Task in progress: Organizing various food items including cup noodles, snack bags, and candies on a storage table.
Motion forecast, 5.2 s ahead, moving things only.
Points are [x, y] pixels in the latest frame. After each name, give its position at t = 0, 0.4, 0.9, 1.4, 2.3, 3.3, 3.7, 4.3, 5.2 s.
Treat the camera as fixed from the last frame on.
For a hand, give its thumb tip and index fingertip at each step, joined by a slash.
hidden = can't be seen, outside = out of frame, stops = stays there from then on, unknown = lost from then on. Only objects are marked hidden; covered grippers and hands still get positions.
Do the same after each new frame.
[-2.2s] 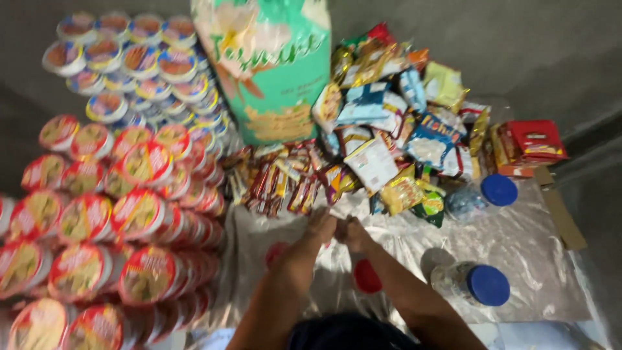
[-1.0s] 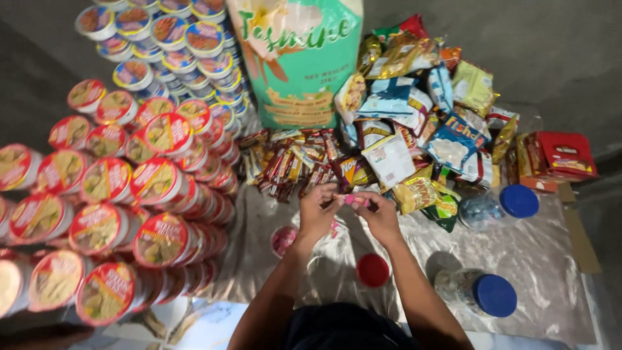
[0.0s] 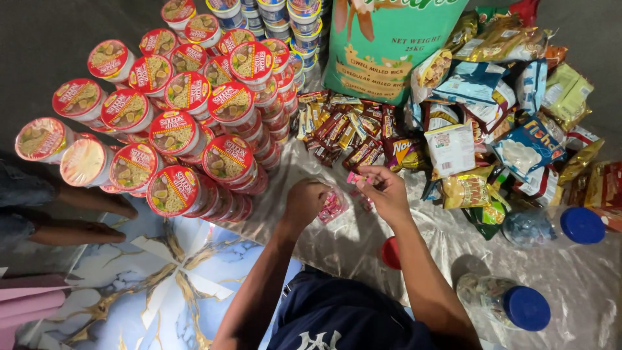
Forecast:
pink wrapped candies: hidden hidden hidden [360, 192] [360, 192] [360, 192] [369, 194] [391, 173] [360, 187]
pink wrapped candies: hidden hidden hidden hidden hidden hidden [351, 194] [362, 179] hidden
left hand: [327, 192]/[327, 191] [328, 191]/[327, 193] [318, 185]/[323, 179] [310, 187]/[311, 182] [350, 206]/[348, 197] [364, 201]/[353, 199] [364, 203]/[360, 200] [363, 187]/[363, 174] [319, 189]/[321, 183]
right hand: [359, 183]/[360, 170] [364, 186]/[366, 175] [356, 192]/[356, 183] [320, 194]/[320, 191] [373, 185]/[371, 179] [362, 196]/[366, 185] [367, 195]/[374, 190] [390, 177]/[392, 170] [358, 193]/[359, 181]

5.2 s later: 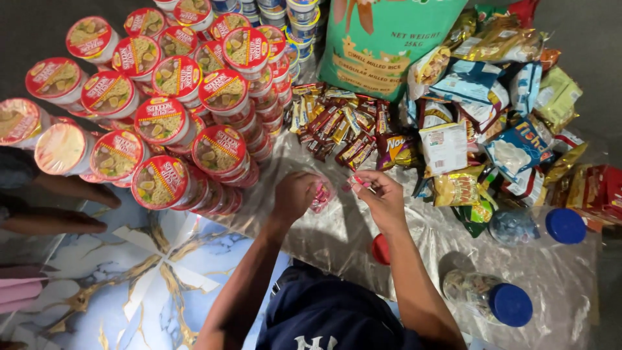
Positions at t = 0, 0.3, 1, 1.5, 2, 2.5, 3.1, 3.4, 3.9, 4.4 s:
pink wrapped candies: [358, 181] [357, 185] [340, 180] hidden hidden hidden hidden hidden hidden hidden
pink wrapped candies: hidden hidden hidden [346, 188] [346, 188] [346, 188] [356, 186] [361, 185] [371, 183] [326, 166]
left hand: [314, 179]/[316, 174] [323, 179]/[318, 180] [298, 184]/[301, 181] [292, 190]/[293, 182] [293, 188]/[294, 183] [351, 201]/[353, 193] [354, 201]/[349, 198] [358, 206]/[353, 201] [362, 193]/[361, 189] [304, 167]/[307, 163]
right hand: [355, 187]/[357, 175] [355, 191]/[356, 179] [335, 187]/[335, 177] [300, 191]/[298, 188] [296, 189]/[296, 186] [365, 177]/[364, 168] [353, 195]/[354, 194] [358, 204]/[358, 200] [369, 185]/[367, 180] [326, 166]/[324, 161]

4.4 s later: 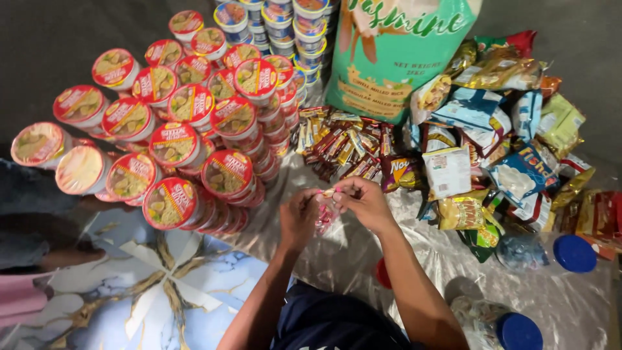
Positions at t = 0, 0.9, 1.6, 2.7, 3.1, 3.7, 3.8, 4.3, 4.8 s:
clear jar of pink candies: [325, 215] [321, 216] [341, 218] [385, 221] [374, 272] [390, 262] [382, 273] [394, 251] [450, 270]
red jar lid: [384, 273] [384, 273] [401, 218] [415, 201] [427, 238] [421, 224] [436, 233] [434, 232] [479, 258]
left hand: [315, 198]/[318, 193] [329, 231]/[302, 193] [353, 228]/[327, 196] [413, 246]/[388, 187] [373, 258]/[397, 210] [395, 260]/[401, 204] [389, 256]/[402, 207] [410, 268]/[416, 209] [463, 280]/[469, 227]
right hand: [337, 196]/[335, 191] [366, 227]/[374, 204] [380, 224]/[403, 215] [397, 220]/[410, 185] [420, 302]/[402, 229] [442, 284]/[453, 194] [447, 307]/[430, 214] [413, 263]/[420, 216] [453, 266]/[490, 256]

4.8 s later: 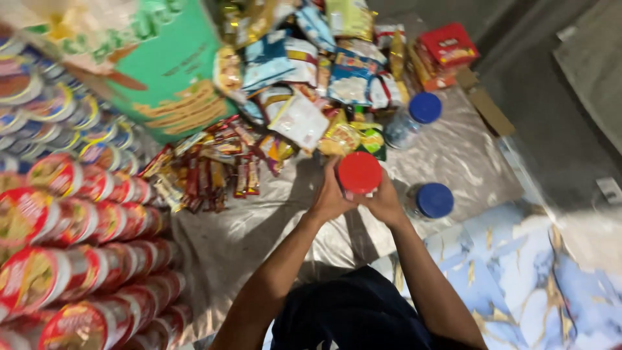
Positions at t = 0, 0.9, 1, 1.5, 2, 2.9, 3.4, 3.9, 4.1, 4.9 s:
blue-lidded jar of pale candies: [428, 200] [428, 200] [428, 200] [431, 205] [513, 267] outside outside [571, 169] [551, 171] [532, 170]
left hand: [363, 198]/[337, 154] [361, 212]/[350, 192] [390, 237]/[381, 204] [429, 204]/[424, 185] [521, 258]/[521, 240] outside outside/[613, 160] [574, 157]/[565, 154] [555, 162]/[549, 157] [538, 162]/[530, 158]
right hand: [348, 195]/[366, 163] [371, 204]/[387, 186] [405, 201]/[420, 191] [449, 209]/[441, 197] [527, 279]/[527, 266] outside outside [582, 167]/[584, 166] [562, 174]/[561, 174] [542, 171]/[543, 173]

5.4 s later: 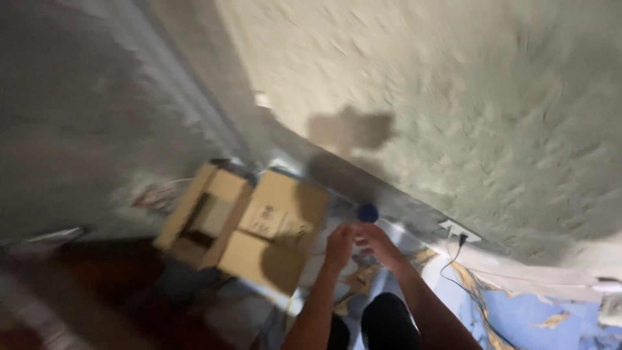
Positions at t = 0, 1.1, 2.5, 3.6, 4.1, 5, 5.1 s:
blue-lidded jar of blue candies: outside outside outside outside [420, 266] [403, 222] [406, 220]
left hand: [353, 230]/[356, 231] outside outside outside/[437, 340] [416, 264]/[417, 255] [403, 216]/[397, 202] [403, 217]/[398, 208]
right hand: [361, 230]/[357, 228] outside outside outside [432, 271]/[435, 252] [413, 219]/[416, 213] [415, 216]/[414, 212]

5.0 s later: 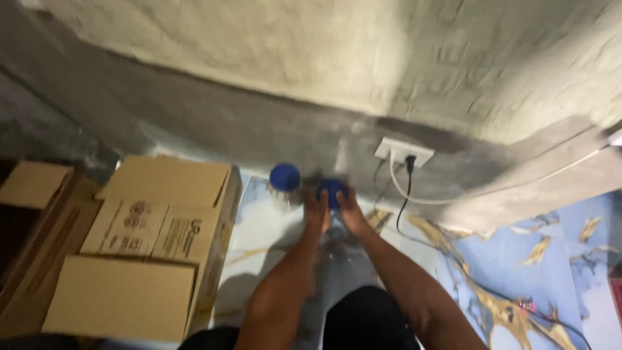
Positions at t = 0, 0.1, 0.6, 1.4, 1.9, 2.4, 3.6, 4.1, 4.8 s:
clear jar of pink candies: hidden hidden hidden hidden hidden hidden hidden outside [298, 229]
red jar lid: hidden hidden hidden hidden hidden hidden hidden outside [283, 199]
blue-lidded jar of blue candies: [331, 196] [332, 192] [318, 214] stops
left hand: [328, 188]/[318, 175] [326, 189]/[320, 182] [322, 206]/[311, 201] unknown
right hand: [339, 188]/[343, 181] [339, 184]/[340, 180] [342, 198]/[353, 200] unknown

